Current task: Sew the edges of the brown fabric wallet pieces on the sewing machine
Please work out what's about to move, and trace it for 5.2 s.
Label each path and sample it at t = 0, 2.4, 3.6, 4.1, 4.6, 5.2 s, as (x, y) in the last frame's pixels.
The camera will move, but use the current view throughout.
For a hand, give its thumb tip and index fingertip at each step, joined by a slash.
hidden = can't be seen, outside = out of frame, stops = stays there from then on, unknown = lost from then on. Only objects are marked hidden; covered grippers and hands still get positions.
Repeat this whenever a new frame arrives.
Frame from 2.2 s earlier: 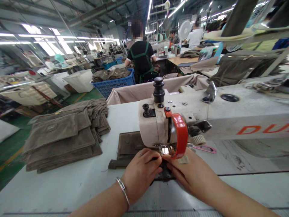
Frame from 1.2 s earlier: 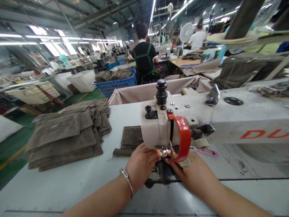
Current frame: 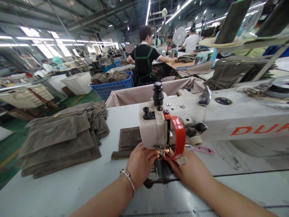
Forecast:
brown fabric wallet piece: (52, 133) (98, 173) outside outside (138, 160) (136, 165)
left hand: (156, 154)/(160, 155) (92, 190)/(101, 175) outside/(126, 214) outside/(134, 206) (158, 141)/(156, 135) (154, 167)/(163, 155)
right hand: (169, 156)/(164, 155) (153, 191)/(148, 179) outside unknown

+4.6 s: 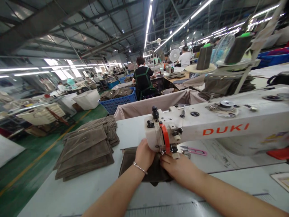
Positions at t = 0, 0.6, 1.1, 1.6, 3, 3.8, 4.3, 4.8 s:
brown fabric wallet piece: (144, 166) (144, 169) (144, 168) (144, 169) (145, 167) (145, 167) (145, 165) (143, 154)
left hand: (161, 147)/(159, 142) (159, 169)/(165, 158) (158, 167)/(166, 158) (160, 167)/(166, 159) (160, 173)/(166, 168) (168, 189)/(175, 187) (167, 185)/(173, 187) (163, 168)/(166, 169)
right hand: (167, 165)/(163, 168) (169, 173)/(163, 173) (170, 175)/(163, 172) (170, 175)/(164, 175) (171, 184)/(170, 187) (182, 188)/(179, 193) (178, 187)/(172, 190) (175, 174)/(166, 170)

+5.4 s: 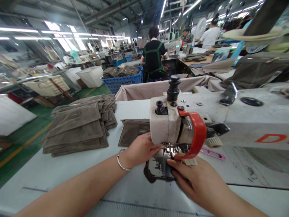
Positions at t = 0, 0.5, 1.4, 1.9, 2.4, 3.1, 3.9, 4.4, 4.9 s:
brown fabric wallet piece: (140, 134) (152, 186) (145, 182) (149, 188) (151, 189) (151, 188) (149, 166) (148, 148) (148, 135)
left hand: (160, 147)/(162, 149) (165, 173)/(170, 168) (132, 171)/(137, 171) outside outside outside (167, 210)/(172, 211) (162, 182)/(170, 180) (161, 158)/(167, 157)
right hand: (177, 171)/(168, 163) (180, 175)/(166, 163) (168, 177)/(169, 176) outside outside outside unknown

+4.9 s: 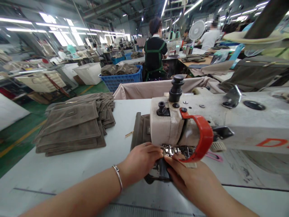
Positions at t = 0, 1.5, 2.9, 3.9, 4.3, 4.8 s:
brown fabric wallet piece: (147, 135) (138, 172) (139, 156) (141, 149) (140, 143) (141, 141)
left hand: (160, 158)/(165, 158) (159, 205)/(162, 186) (164, 180)/(170, 169) (165, 169)/(168, 167) (163, 157)/(167, 157) (162, 152)/(165, 155)
right hand: (174, 168)/(165, 158) (175, 179)/(164, 176) (178, 174)/(165, 165) (174, 172)/(165, 169) (173, 162)/(167, 161) (172, 158)/(167, 156)

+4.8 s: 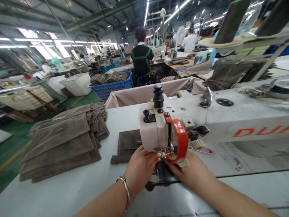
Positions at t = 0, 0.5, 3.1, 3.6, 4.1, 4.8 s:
brown fabric wallet piece: (59, 134) (59, 134) (59, 134) (59, 141) (105, 201) outside
left hand: (159, 156)/(162, 158) (158, 156)/(160, 156) outside (69, 134)/(68, 129) (109, 197)/(113, 177) outside/(132, 206)

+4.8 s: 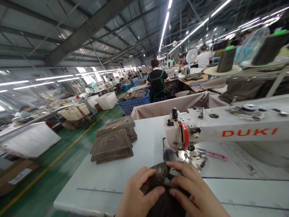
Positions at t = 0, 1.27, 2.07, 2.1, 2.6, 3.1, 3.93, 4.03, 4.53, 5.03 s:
brown fabric wallet piece: (163, 196) (153, 162) (159, 163) (159, 164) (160, 164) (161, 164) (160, 163) (160, 161) (160, 154) (160, 155)
left hand: (161, 188)/(161, 178) (168, 146)/(169, 145) (174, 165)/(182, 157) (174, 166)/(182, 157) (175, 166)/(181, 158) (180, 187)/(182, 164) (176, 176)/(186, 171) (175, 173)/(186, 169) (179, 173)/(185, 171) (180, 171)/(184, 173)
right hand: (173, 189)/(171, 189) (176, 169)/(171, 169) (186, 179)/(178, 173) (187, 180)/(178, 173) (188, 181)/(179, 173) (209, 177)/(190, 167) (188, 187)/(186, 188) (189, 186)/(184, 186) (192, 181)/(183, 178) (195, 175)/(186, 174)

